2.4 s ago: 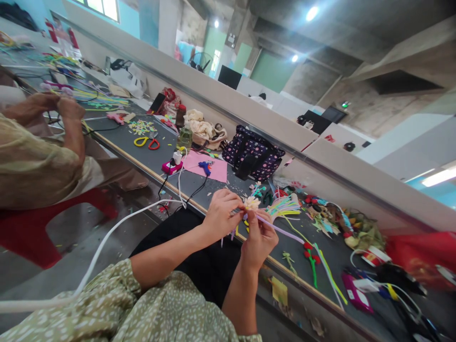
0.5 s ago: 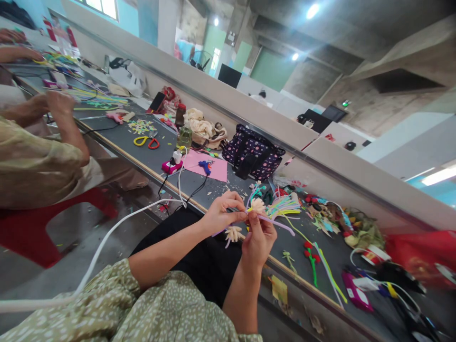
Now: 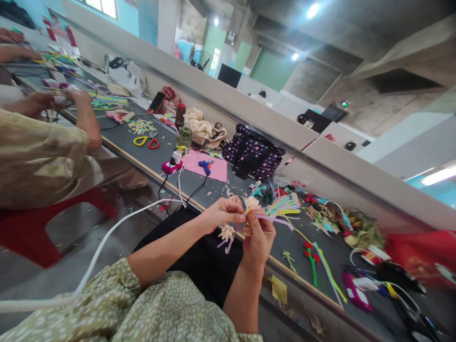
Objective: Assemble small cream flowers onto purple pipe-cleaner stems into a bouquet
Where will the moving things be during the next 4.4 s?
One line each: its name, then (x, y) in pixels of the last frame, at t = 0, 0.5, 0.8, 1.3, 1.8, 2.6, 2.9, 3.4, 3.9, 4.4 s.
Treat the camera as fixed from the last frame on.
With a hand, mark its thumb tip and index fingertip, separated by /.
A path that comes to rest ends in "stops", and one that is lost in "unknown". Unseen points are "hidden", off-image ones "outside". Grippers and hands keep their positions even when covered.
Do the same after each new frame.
left hand: (273, 217)/(270, 220) (268, 215)/(269, 211) (269, 212)/(268, 212) (274, 215)/(271, 217) (274, 221)/(274, 220) (270, 213)/(269, 214) (275, 214)/(272, 215) (278, 214)/(274, 217) (274, 213)/(272, 210) (275, 211)/(274, 213)

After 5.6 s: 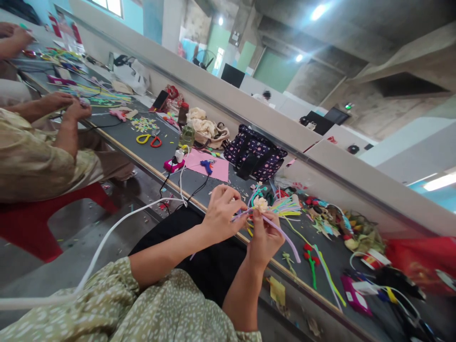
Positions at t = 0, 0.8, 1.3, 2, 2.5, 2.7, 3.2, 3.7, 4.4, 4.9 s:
left hand: (272, 213)/(270, 209) (278, 214)/(275, 215) (276, 219)/(273, 220) (276, 217)/(271, 216) (277, 219)/(274, 220) (277, 218)/(272, 220) (271, 213)/(269, 213) (274, 212)/(271, 215) (271, 211)/(269, 215) (272, 213)/(269, 209)

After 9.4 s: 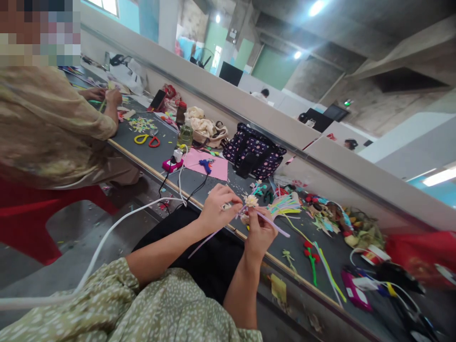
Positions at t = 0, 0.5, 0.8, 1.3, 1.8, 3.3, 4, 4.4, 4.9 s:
bunch of cream flowers on purple pipe-cleaner stems: (247, 210) (247, 210) (247, 215) (245, 218) (244, 214) (232, 201) (232, 208) (236, 207) (240, 209)
left hand: (266, 205)/(267, 205) (267, 208)/(267, 210) (272, 211)/(269, 215) (273, 218)/(271, 220) (269, 212)/(265, 213) (262, 207)/(256, 211) (262, 214)/(259, 213) (263, 209)/(260, 205) (265, 207)/(264, 209)
right hand: (277, 208)/(276, 211) (274, 210)/(273, 212) (276, 210)/(276, 211) (277, 213)/(276, 214) (274, 210)/(273, 214) (265, 207)/(264, 206) (267, 208)/(267, 209) stops

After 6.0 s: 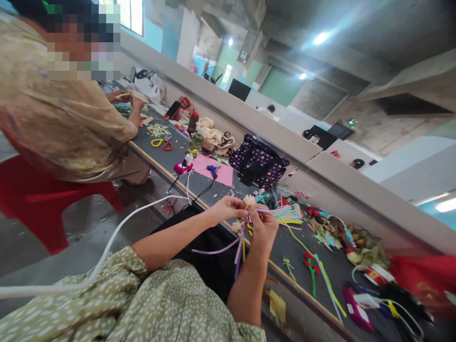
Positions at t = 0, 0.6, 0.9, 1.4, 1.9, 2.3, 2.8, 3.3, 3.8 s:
left hand: (276, 214)/(271, 215) (273, 209)/(269, 208) (275, 207)/(270, 206) (272, 207)/(270, 207) (268, 201)/(268, 204) (268, 209)/(265, 210) (272, 209)/(269, 212) (271, 212)/(270, 215) (270, 209)/(265, 206)

